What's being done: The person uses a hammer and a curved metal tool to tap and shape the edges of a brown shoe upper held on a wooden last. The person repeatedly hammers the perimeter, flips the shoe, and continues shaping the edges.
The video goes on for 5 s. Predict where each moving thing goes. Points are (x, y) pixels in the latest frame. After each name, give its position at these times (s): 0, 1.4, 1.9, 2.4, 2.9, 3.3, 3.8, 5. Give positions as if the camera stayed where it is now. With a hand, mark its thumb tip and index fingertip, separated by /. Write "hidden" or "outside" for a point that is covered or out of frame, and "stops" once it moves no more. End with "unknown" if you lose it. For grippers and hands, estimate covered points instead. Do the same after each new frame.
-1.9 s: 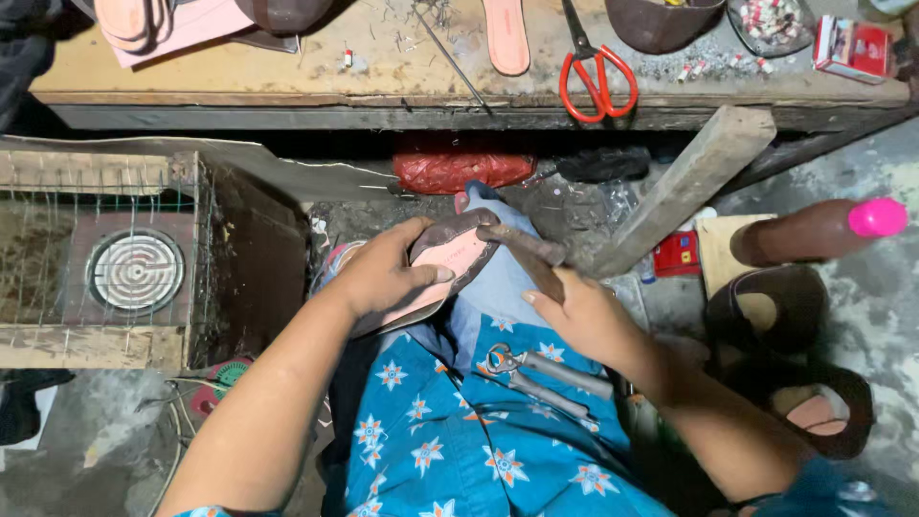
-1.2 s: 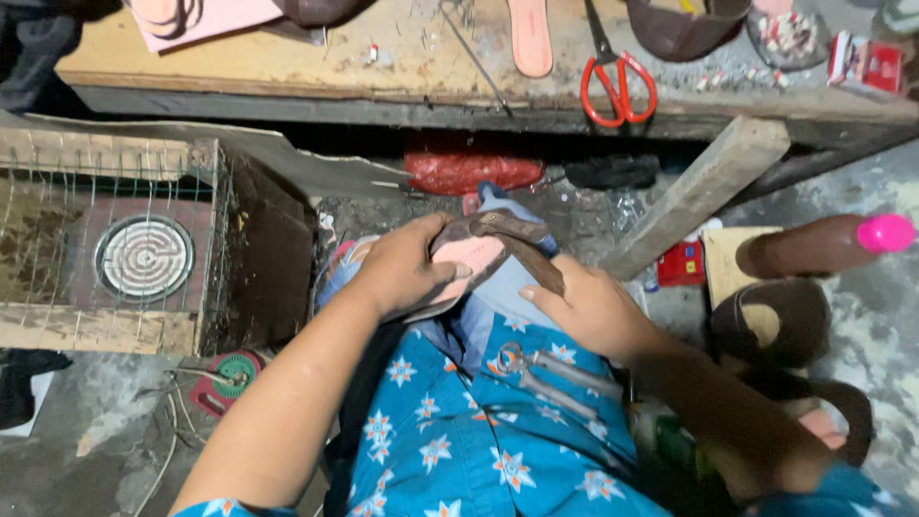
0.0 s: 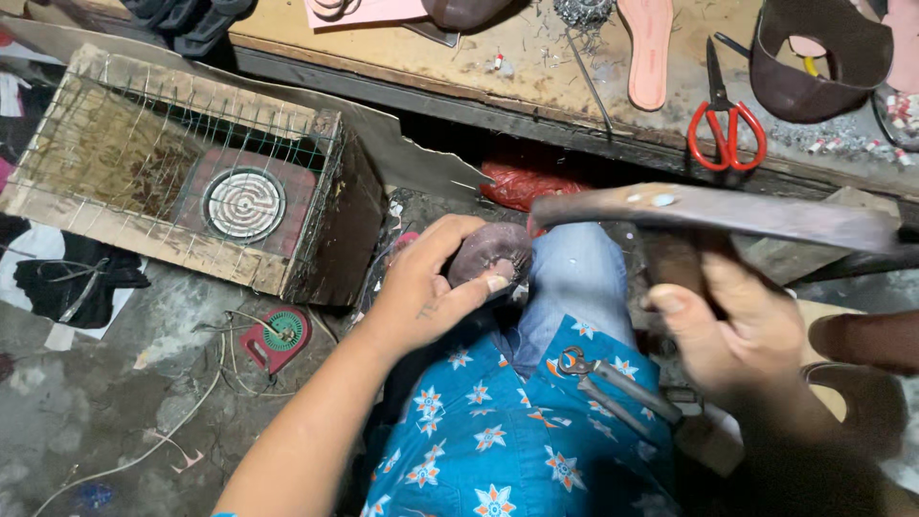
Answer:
brown shoe on wooden last: (488, 261) (513, 269) (526, 271) (522, 267) (528, 267) (530, 268) stops
wooden-handled hammer: (678, 258) (719, 255) (767, 259) (652, 269) (735, 252) (702, 281) (732, 287) (683, 319)
left hand: (500, 281)/(493, 234) (551, 277)/(550, 234) (553, 284)/(556, 234) (556, 281)/(556, 225) (555, 282)/(555, 227) (550, 281)/(556, 235) (552, 272)/(556, 216) (560, 277)/(561, 251)
right hand: (659, 286)/(667, 233) (710, 299)/(735, 237) (736, 299)/(771, 246) (627, 318)/(640, 269) (699, 284)/(738, 238) (674, 304)/(688, 262) (693, 315)/(705, 291) (640, 334)/(667, 316)

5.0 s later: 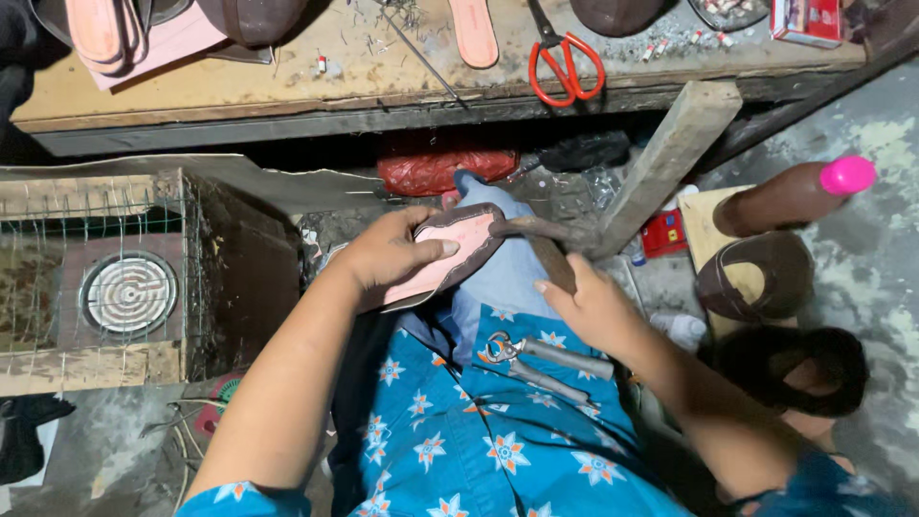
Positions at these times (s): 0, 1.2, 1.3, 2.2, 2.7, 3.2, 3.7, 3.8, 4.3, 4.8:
brown shoe on wooden last: (431, 258) (237, 282) (236, 280) (308, 259) (318, 243) (316, 251) (325, 251) (329, 255) (366, 283) (390, 313)
wooden-handled hammer: (551, 258) (428, 63) (452, 37) (464, 31) stops
left hand: (454, 252)/(453, 226) (231, 281)/(157, 224) (227, 277)/(158, 218) (199, 274)/(251, 203) (287, 253)/(304, 211) (276, 257)/(299, 229) (284, 263)/(300, 228) (288, 267)/(306, 228) (356, 311)/(376, 253) (391, 366)/(396, 290)
right hand: (548, 278)/(567, 253) (505, 94)/(495, 38) (521, 65)/(515, 21) (378, 259)/(376, 236) (357, 217)/(350, 181) (384, 275)/(376, 268) (384, 271)/(379, 271) (385, 261)/(379, 255) (382, 207)/(364, 172) (392, 287)/(368, 227)

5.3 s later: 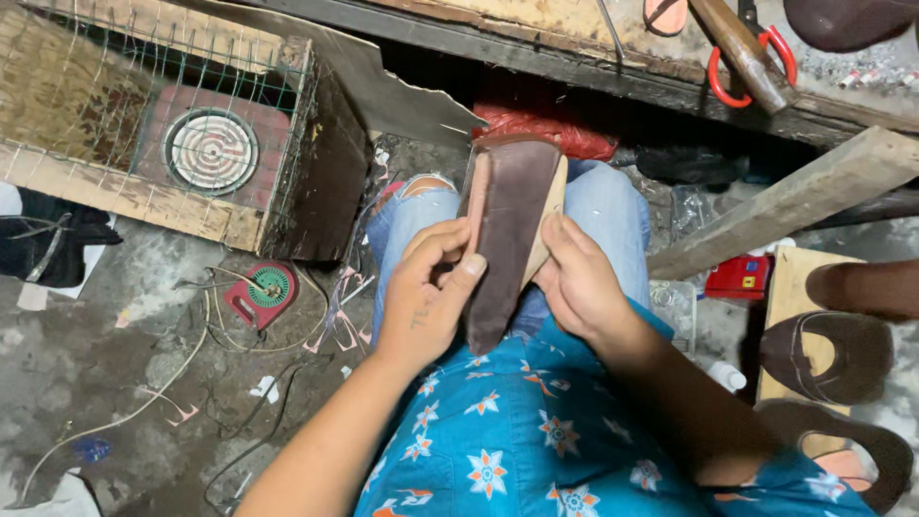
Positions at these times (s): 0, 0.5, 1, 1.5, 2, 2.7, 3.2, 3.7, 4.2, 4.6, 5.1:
brown shoe on wooden last: (507, 233) (437, 267) (444, 270) (443, 276) (440, 266) (444, 261) (445, 260) (443, 258) (441, 264) (432, 268) (422, 271)
thin metal rod tool: (610, 29) (610, 29) (610, 29) (610, 29) (610, 29) (610, 29) (610, 29) (610, 29) (610, 29) (610, 29) (665, 6)
left hand: (479, 265)/(469, 233) (427, 201)/(414, 147) (422, 219)/(404, 162) (410, 192)/(397, 173) (405, 174)/(397, 169) (416, 160)/(427, 154) (422, 157)/(427, 154) (419, 160)/(423, 157) (407, 168)/(419, 149) (376, 155)/(408, 167) (362, 156)/(397, 176)
right hand: (549, 224)/(518, 207) (477, 236)/(461, 225) (474, 245)/(472, 200) (428, 178)/(424, 169) (434, 179)/(421, 166) (441, 178)/(444, 161) (450, 173)/(444, 142) (440, 161)/(435, 136) (472, 129)/(479, 113) (637, 39)/(639, 23) (626, 115)/(621, 90)

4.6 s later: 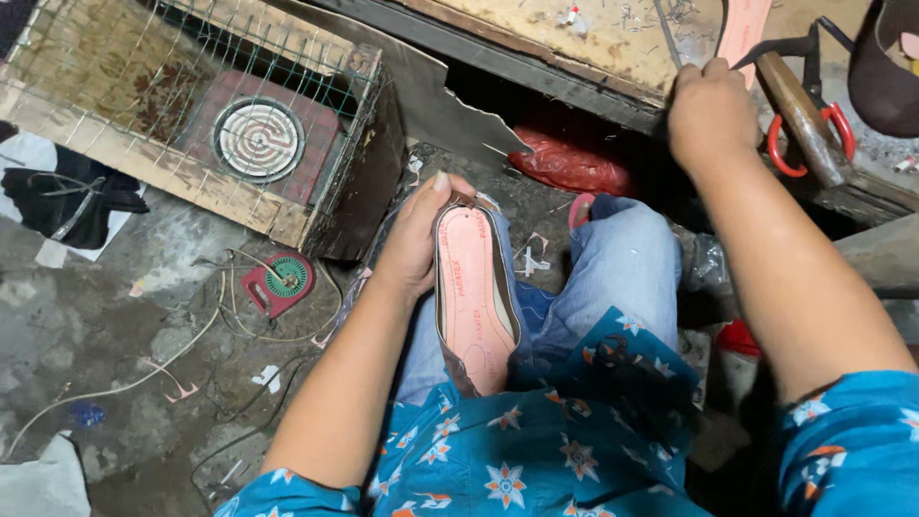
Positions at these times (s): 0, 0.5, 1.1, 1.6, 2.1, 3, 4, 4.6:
brown shoe on wooden last: (475, 293) (465, 294) (483, 296) (513, 323) (518, 328) (490, 299) (496, 251) (464, 197)
thin metal rod tool: (668, 34) (753, 93) (548, 275) (589, 297) (566, 305) hidden (634, 8) (634, 8)
left hand: (440, 180)/(467, 194) (425, 178)/(454, 201) (449, 176)/(460, 206) (506, 225)/(504, 249) (508, 223)/(508, 236) (494, 259)/(462, 191) (524, 300)/(495, 175) (496, 246)/(447, 120)
right hand: (692, 99)/(696, 85) (681, 175)/(679, 151) (572, 316)/(552, 274) (608, 318)/(568, 277) (585, 332)/(551, 308) (695, 132)/(688, 116) (536, 295)/(534, 265) (624, 400)/(641, 368)

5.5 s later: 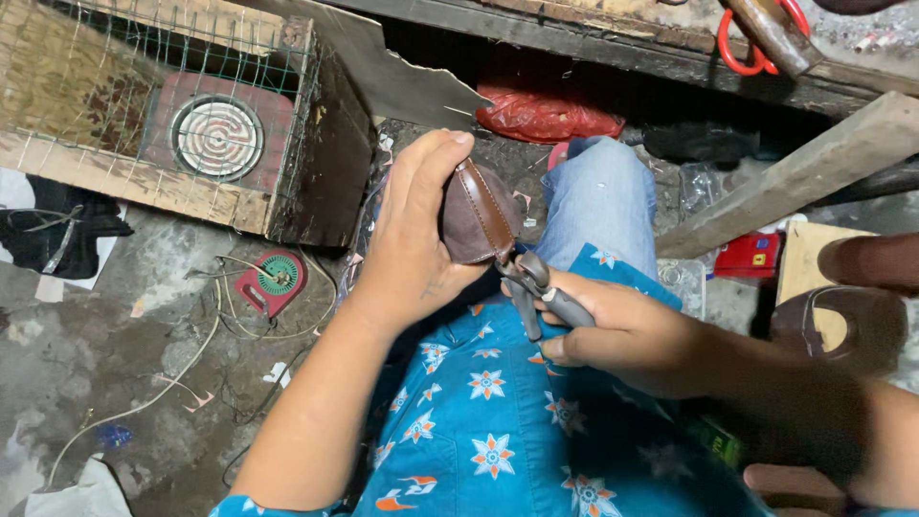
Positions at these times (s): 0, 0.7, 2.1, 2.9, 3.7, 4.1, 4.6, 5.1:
brown shoe on wooden last: (477, 213) (503, 201) (529, 194) (513, 201) (502, 147) (514, 165) (519, 118) (491, 232)
grey-handled metal pincers: (537, 292) (576, 265) (558, 145) (605, 143) (553, 222) (571, 227) (580, 191) (576, 142)
left hand: (504, 246)/(464, 140) (517, 224)/(482, 122) (524, 121)/(530, 81) (501, 129)/(523, 88) (510, 188)/(491, 64) (529, 198)/(497, 84) (516, 168)/(506, 43) (501, 163)/(499, 112)
right hand: (551, 354)/(501, 290) (569, 295)/(552, 252) (542, 166)/(569, 133) (546, 185)/(582, 139) (535, 273)/(516, 236) (554, 257)/(560, 213) (570, 216)/(553, 192) (531, 173)/(553, 136)

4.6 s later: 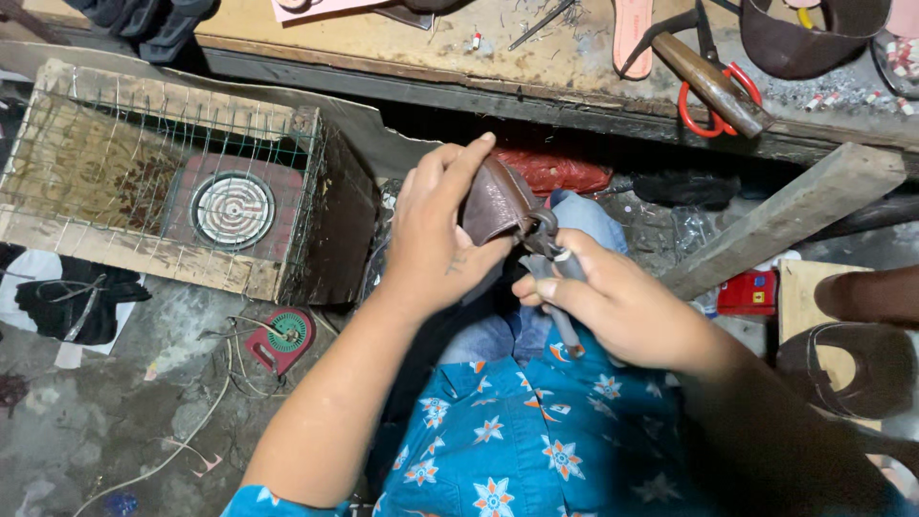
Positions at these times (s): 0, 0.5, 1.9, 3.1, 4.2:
brown shoe on wooden last: (495, 204) (481, 297) (476, 303) (428, 288) (439, 312)
grey-handled metal pincers: (551, 267) (549, 218) (564, 254) (600, 349) hidden
left hand: (497, 243)/(478, 147) (486, 235)/(483, 189) (467, 290)/(480, 257) (470, 319)/(407, 291) (402, 240)/(437, 230)
right hand: (547, 285)/(533, 262) (514, 242)/(532, 209) (529, 267)/(528, 230) (470, 305)/(469, 267) (447, 309)/(429, 239)

